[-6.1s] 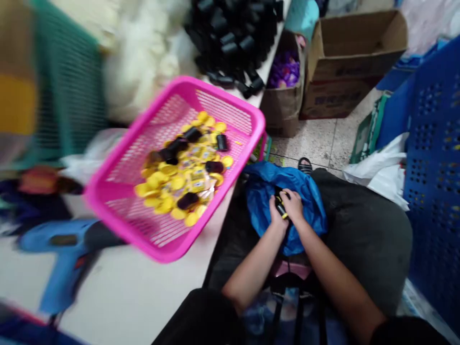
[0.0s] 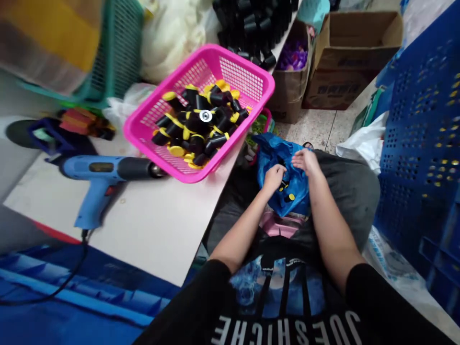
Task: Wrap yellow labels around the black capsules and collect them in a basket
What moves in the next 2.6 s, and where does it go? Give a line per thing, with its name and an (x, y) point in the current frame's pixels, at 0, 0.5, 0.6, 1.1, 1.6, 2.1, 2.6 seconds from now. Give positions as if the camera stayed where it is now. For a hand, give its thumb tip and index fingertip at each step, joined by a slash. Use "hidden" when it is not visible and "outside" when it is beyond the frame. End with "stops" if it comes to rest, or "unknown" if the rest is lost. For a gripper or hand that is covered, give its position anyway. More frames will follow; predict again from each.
handful of black and yellow capsules: hidden hidden hidden (285, 192) (279, 175) (218, 89) hidden
left hand: (287, 169)/(289, 172) (276, 172)/(276, 174) (279, 177)/(279, 179) (280, 186)/(290, 191) (274, 170)/(282, 171) (172, 81)/(210, 66) (249, 159)/(242, 153)

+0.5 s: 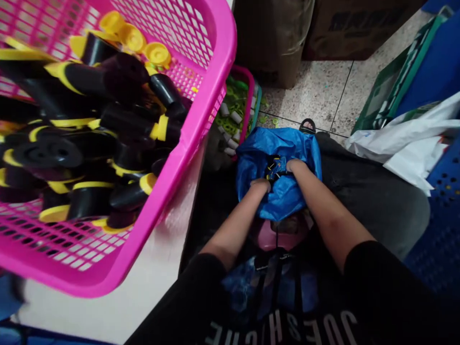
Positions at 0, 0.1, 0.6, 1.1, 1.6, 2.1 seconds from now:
handful of black and yellow capsules: hidden hidden (281, 184) (273, 173) hidden hidden
left hand: (269, 166)/(269, 166) (272, 170)/(273, 171) (275, 176)/(286, 182) (266, 167)/(276, 167) unknown

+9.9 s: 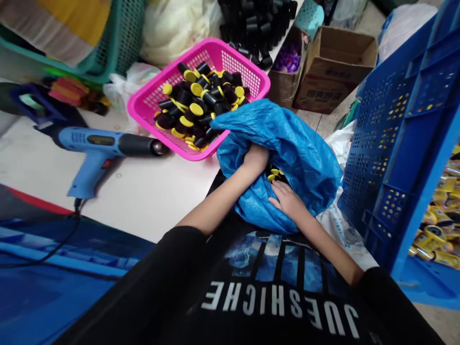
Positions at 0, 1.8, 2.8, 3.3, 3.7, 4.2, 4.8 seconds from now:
blue woven plastic sack: (279, 165) (264, 179) (264, 179) (264, 179) (264, 179) (264, 179) (257, 168)
handful of black and yellow capsules: hidden hidden (270, 192) (281, 186) (186, 84) hidden hidden
black capsule with yellow lid: hidden hidden hidden hidden (226, 116) (226, 116) (176, 133)
left hand: (267, 151)/(270, 149) (170, 68)/(156, 51) (269, 211)/(274, 191) (277, 201)/(277, 185) (191, 105)/(188, 82) (200, 109)/(204, 115) (202, 137)/(204, 131)
right hand: (269, 198)/(268, 187) outside/(194, 22) (269, 200)/(263, 186) (267, 183)/(268, 167) (123, 9)/(170, 49) outside (275, 179)/(274, 171)

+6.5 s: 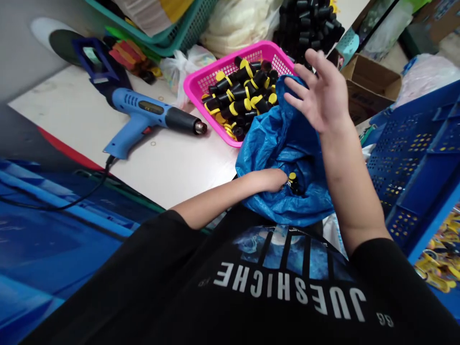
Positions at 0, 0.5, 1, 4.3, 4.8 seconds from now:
blue woven plastic sack: (286, 163) (286, 163) (286, 163) (301, 168) (280, 175)
handful of black and yellow capsules: (294, 183) (289, 197) (294, 192) hidden hidden
left hand: (282, 190)/(286, 187) (269, 220)/(286, 205) (288, 194)/(293, 188) (270, 188)/(275, 191) (254, 200)/(258, 192)
right hand: (319, 52)/(296, 52) (286, 210)/(284, 201) (293, 205)/(295, 204) (277, 145)/(273, 152) unknown

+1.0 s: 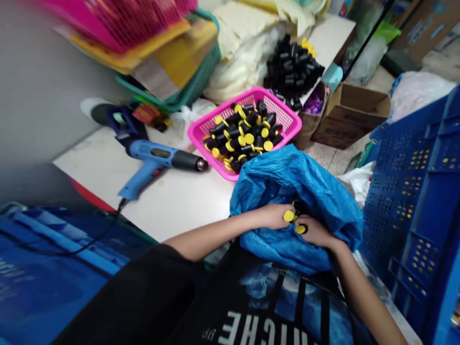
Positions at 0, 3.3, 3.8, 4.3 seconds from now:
blue woven plastic sack: (295, 207) (296, 199) (280, 204) (297, 214)
left hand: (288, 223)/(294, 215) (268, 218)/(275, 220) (256, 230)/(261, 220) unknown
right hand: (296, 234)/(298, 233) (270, 176)/(268, 181) unknown

